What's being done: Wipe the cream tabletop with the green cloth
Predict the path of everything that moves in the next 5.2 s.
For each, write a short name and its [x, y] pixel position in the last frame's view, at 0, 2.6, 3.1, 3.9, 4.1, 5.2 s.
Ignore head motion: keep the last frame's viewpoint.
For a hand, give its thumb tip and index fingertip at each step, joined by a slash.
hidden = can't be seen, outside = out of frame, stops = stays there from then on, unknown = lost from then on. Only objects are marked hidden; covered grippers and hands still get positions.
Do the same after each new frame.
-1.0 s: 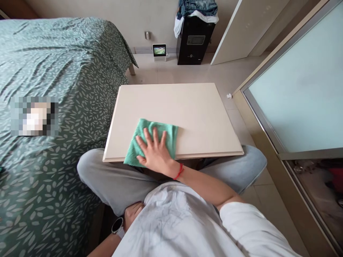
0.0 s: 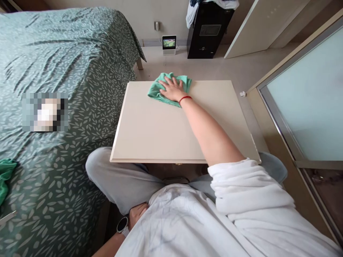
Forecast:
mint green cloth: [169, 89] [233, 120] [176, 120] [190, 112] [230, 118] [133, 145]
right hand: [162, 87]/[163, 82] [225, 114]/[228, 105] [157, 125]/[160, 109] [175, 114]/[173, 103] [216, 113]/[216, 103] [117, 161]/[111, 145]

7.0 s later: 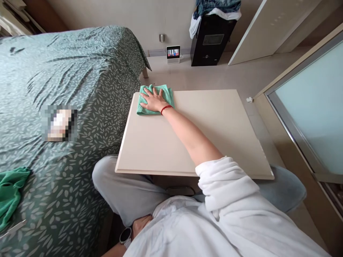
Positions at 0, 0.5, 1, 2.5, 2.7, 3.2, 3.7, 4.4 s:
mint green cloth: [155, 100] [139, 155] [141, 109] [133, 138] [144, 128] [231, 119] [172, 122] [178, 124]
right hand: [142, 104]/[141, 94] [132, 175]/[116, 172] [129, 113]/[126, 105] [118, 146]/[113, 137] [133, 135]/[126, 126] [219, 113]/[220, 105] [159, 125]/[160, 111] [165, 129]/[161, 118]

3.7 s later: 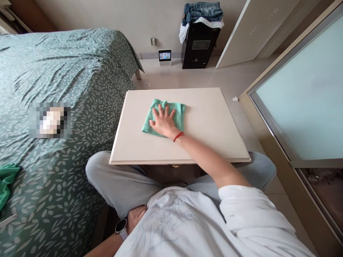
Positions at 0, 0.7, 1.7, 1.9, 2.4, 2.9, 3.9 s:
mint green cloth: [164, 118] [170, 120] [140, 131] [130, 147] [212, 123] [187, 137] [215, 150]
right hand: [151, 120]/[153, 108] [157, 124]/[153, 114] [125, 140]/[123, 126] [119, 159]/[108, 150] [199, 122]/[196, 113] [171, 139]/[172, 125] [199, 156]/[196, 141]

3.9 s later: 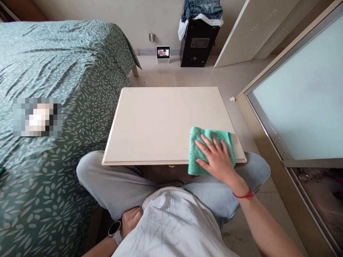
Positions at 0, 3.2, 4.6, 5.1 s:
mint green cloth: [211, 151] [127, 129] [178, 120] [121, 145]
right hand: [196, 156]/[192, 142] [114, 137]/[110, 125] [165, 121]/[167, 110] [106, 157]/[99, 148]

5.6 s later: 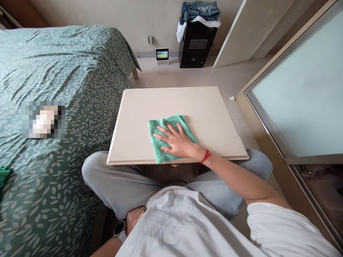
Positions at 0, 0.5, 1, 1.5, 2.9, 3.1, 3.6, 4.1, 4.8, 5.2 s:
mint green cloth: [172, 138] [230, 141] [146, 146] [144, 148] [121, 140] [139, 127] [222, 115] [193, 118] [147, 110] [215, 105]
right hand: [161, 146]/[153, 135] [225, 135]/[229, 126] [127, 156]/[128, 138] [129, 161]/[124, 144] [106, 152]/[101, 142] [126, 136]/[123, 122] [215, 112]/[218, 104] [178, 119]/[180, 107] [134, 113]/[134, 103] [205, 100]/[209, 95]

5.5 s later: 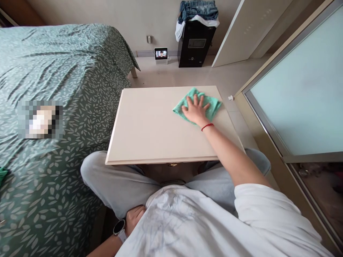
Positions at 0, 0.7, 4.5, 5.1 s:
mint green cloth: [197, 106] [142, 103] [129, 119] [213, 103]
right hand: [182, 106]/[187, 98] [131, 107]/[131, 98] [119, 130]/[112, 123] [202, 103]/[199, 95]

